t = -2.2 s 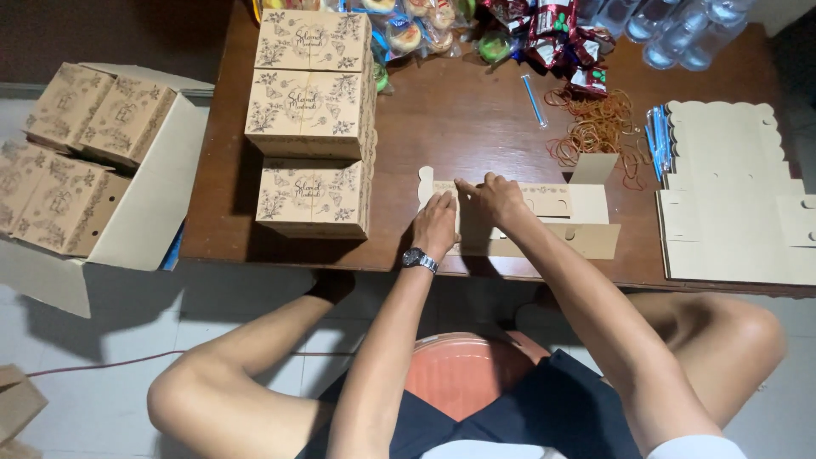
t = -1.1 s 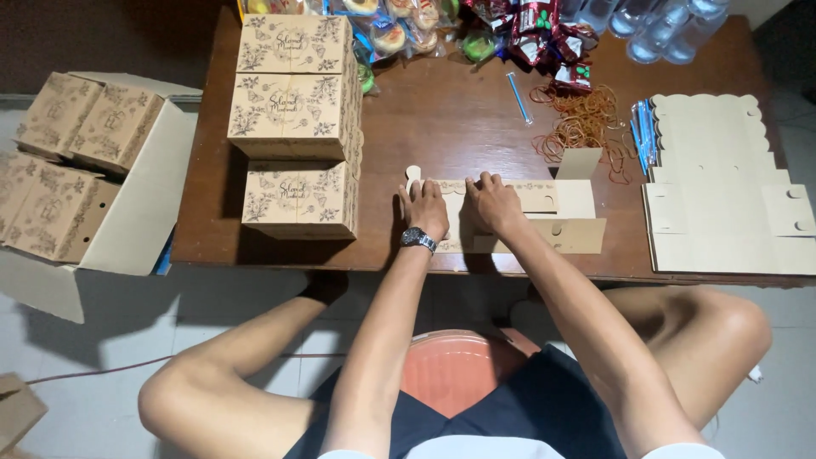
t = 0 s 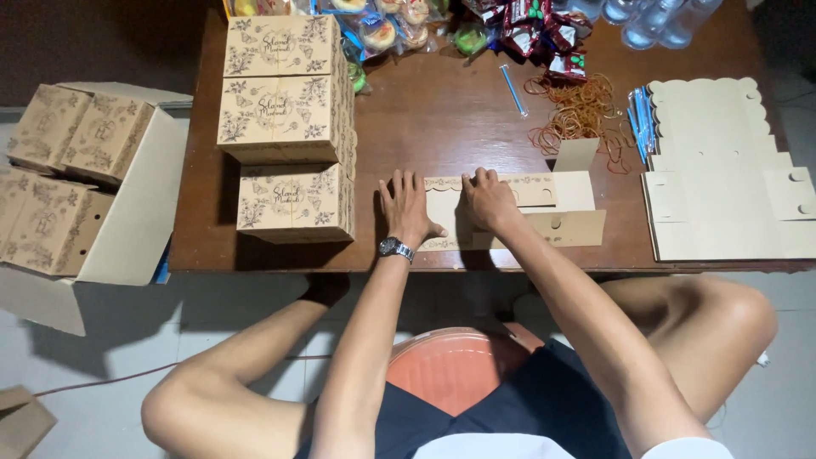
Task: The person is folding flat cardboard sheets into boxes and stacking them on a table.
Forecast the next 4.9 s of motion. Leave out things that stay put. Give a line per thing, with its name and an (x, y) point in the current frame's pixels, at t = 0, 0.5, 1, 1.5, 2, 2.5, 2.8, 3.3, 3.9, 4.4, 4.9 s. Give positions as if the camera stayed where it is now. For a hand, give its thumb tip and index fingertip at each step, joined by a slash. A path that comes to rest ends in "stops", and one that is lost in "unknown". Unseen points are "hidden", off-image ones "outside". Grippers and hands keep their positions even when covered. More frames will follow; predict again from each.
scalloped cardboard box blank: (507, 209) (504, 209) (504, 208) (506, 207) (495, 196) (493, 177) (481, 169) (477, 170) (476, 160) (474, 155) (470, 154)
left hand: (441, 236)/(419, 176) (444, 234)/(414, 180) (445, 231)/(408, 179) (447, 235)/(415, 174) (502, 258)/(512, 230) (479, 221)/(474, 198) (501, 241)/(489, 204) (467, 262)/(455, 203) (454, 220)/(443, 204) (442, 216)/(439, 205) (428, 208)/(422, 214)
right hand: (476, 200)/(466, 178) (472, 205)/(467, 176) (471, 205)/(467, 175) (473, 196)/(473, 170) (573, 160)/(577, 119) (569, 193)/(571, 191) (531, 224)/(536, 221) (509, 213)/(492, 194) (523, 188)/(509, 187) (551, 187)/(545, 171) (551, 202)/(539, 177)

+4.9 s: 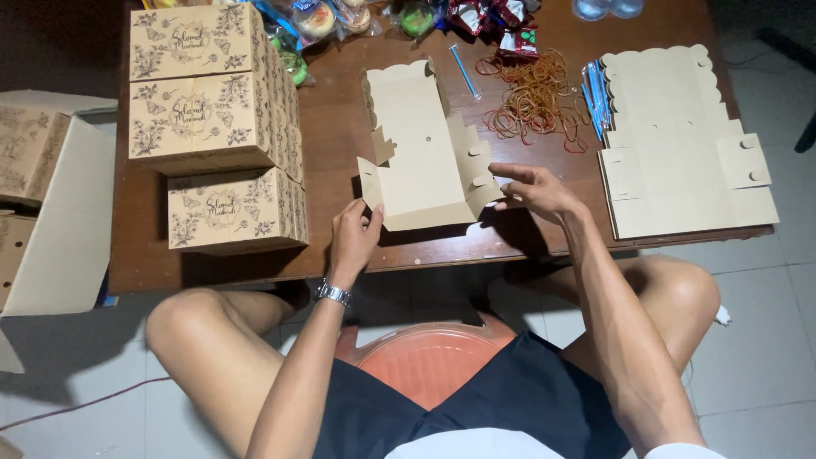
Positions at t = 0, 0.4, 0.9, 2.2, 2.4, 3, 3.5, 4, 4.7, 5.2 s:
left hand: (378, 212)/(374, 217) (378, 214)/(375, 211) (400, 222)/(376, 199) (407, 226)/(382, 201) (390, 206)/(381, 206) (396, 218)/(396, 222) (383, 225)/(368, 209) (394, 224)/(376, 211) stops
right hand: (505, 194)/(492, 168) (493, 189)/(482, 183) (497, 201)/(491, 168) (492, 165)/(491, 175) (497, 159)/(498, 166) (400, 231)/(399, 222) (404, 219)/(400, 221) (401, 224)/(397, 223) (403, 230)/(398, 218) (403, 237)/(399, 221)

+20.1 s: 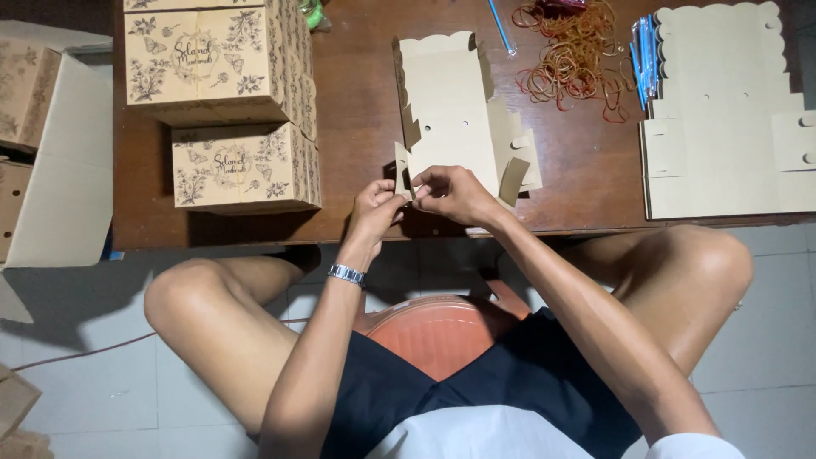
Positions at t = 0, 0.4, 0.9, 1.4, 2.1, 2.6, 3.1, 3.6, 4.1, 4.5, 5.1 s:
right hand: (418, 205)/(412, 187) (421, 196)/(415, 188) (422, 198)/(415, 188) (422, 196)/(414, 186) (413, 207)/(413, 189) (413, 201)/(411, 186) (422, 195)/(416, 185) (423, 195)/(414, 185) (425, 192)/(410, 183) (427, 191)/(412, 186) (418, 200)/(414, 193)

